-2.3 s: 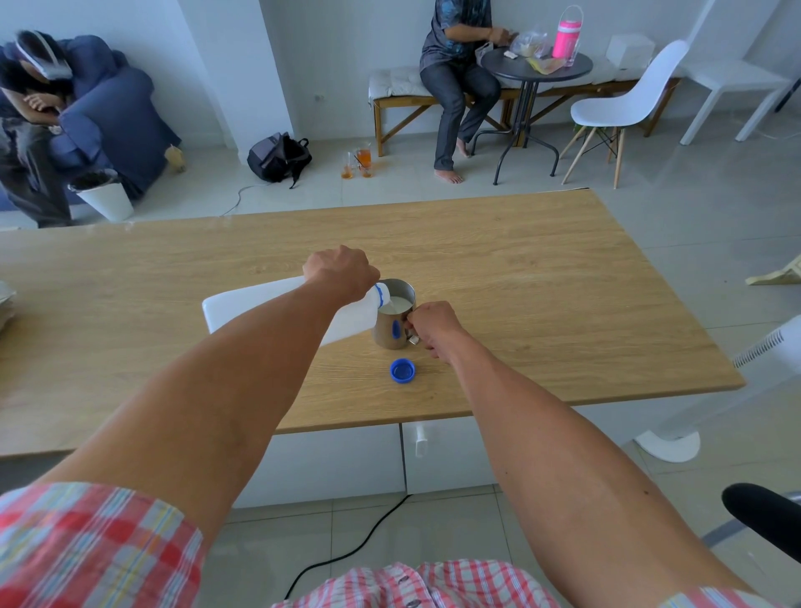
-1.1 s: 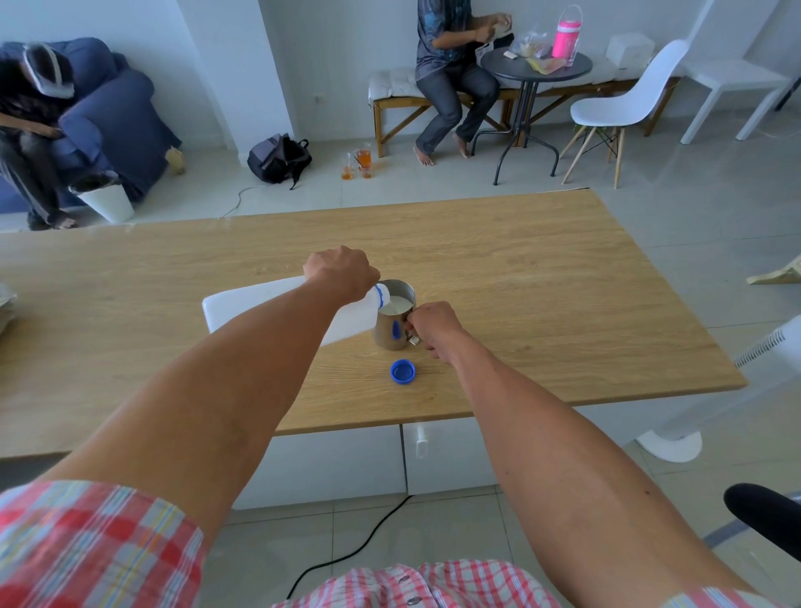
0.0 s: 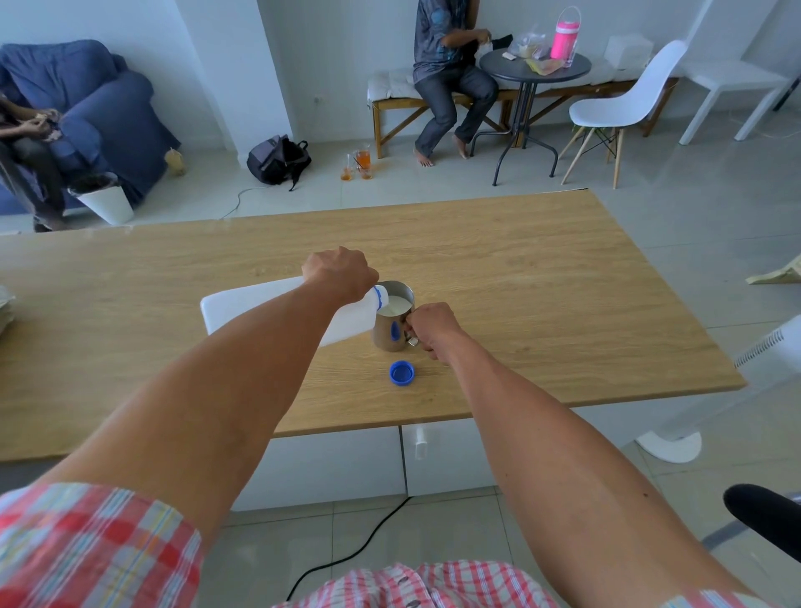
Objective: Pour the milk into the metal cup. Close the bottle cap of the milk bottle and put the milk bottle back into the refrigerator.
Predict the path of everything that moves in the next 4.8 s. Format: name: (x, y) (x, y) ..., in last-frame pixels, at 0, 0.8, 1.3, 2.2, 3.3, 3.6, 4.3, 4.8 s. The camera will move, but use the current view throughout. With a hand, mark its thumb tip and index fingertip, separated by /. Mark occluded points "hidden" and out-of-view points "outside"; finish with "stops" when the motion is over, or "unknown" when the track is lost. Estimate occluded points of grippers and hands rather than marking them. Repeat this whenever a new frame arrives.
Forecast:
white plastic milk bottle: (284, 313) (312, 331) (318, 319) stops
blue bottle cap: (402, 372) (402, 372) (402, 371) (316, 243) (290, 274) (285, 266) (299, 267) (299, 255)
left hand: (360, 274)/(350, 286) (299, 251)/(292, 280) (266, 288)/(281, 316) (270, 306)/(282, 326) (267, 305)/(283, 328) (267, 307)/(283, 328) (266, 306)/(286, 329) (261, 299)/(269, 319)
right hand: (415, 320)/(409, 321) (411, 312)/(418, 322) (389, 382)/(408, 364) (318, 268)/(316, 245) (277, 267)/(306, 256) (284, 273)/(302, 261) (312, 249)/(322, 256) (343, 331)/(327, 342)

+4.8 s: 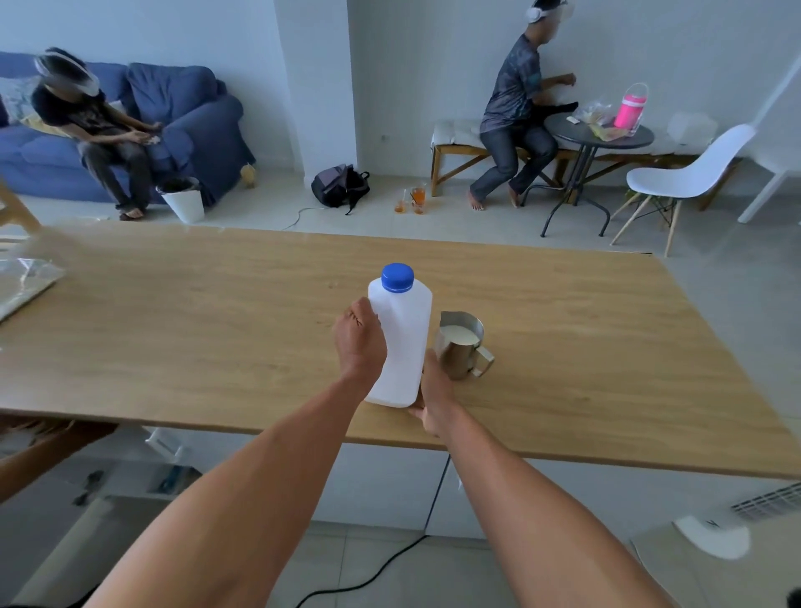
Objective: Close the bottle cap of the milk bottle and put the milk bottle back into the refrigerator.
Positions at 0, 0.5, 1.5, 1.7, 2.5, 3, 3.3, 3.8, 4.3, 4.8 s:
white plastic milk bottle: (400, 341) (381, 347) outside hidden hidden hidden hidden hidden hidden hidden
blue bottle cap: (398, 276) (371, 277) outside hidden hidden hidden hidden hidden hidden hidden
left hand: (361, 309)/(367, 328) (341, 297)/(346, 338) outside unknown
right hand: (420, 351)/(402, 359) (407, 349)/(386, 371) outside outside unknown

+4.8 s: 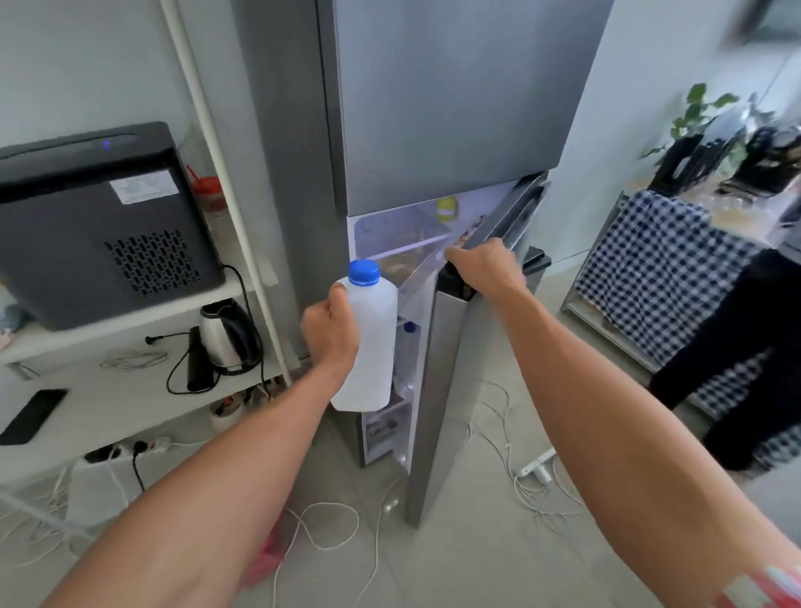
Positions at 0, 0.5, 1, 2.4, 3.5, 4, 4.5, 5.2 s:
white plastic milk bottle: (368, 342) (454, 360) (500, 356) (533, 387) hidden hidden hidden hidden
blue bottle cap: (364, 272) (448, 293) (474, 313) (545, 345) hidden hidden hidden hidden
grey lower refrigerator door: (469, 351) (537, 368) (559, 346) (555, 339) (465, 343) (474, 317) (474, 306) (464, 306)
left hand: (335, 288)/(336, 323) (422, 310)/(436, 324) (458, 332)/(480, 337) (513, 369)/(515, 374) (386, 271)/(393, 285) (390, 246)/(371, 233) (405, 254)/(378, 233) (399, 244)/(370, 223)
right hand: (451, 251)/(472, 265) (603, 286)/(612, 293) (652, 283)/(662, 308) (642, 284)/(652, 310) (472, 255)/(468, 250) (447, 255)/(440, 227) (437, 263)/(426, 220) (430, 257)/(420, 211)

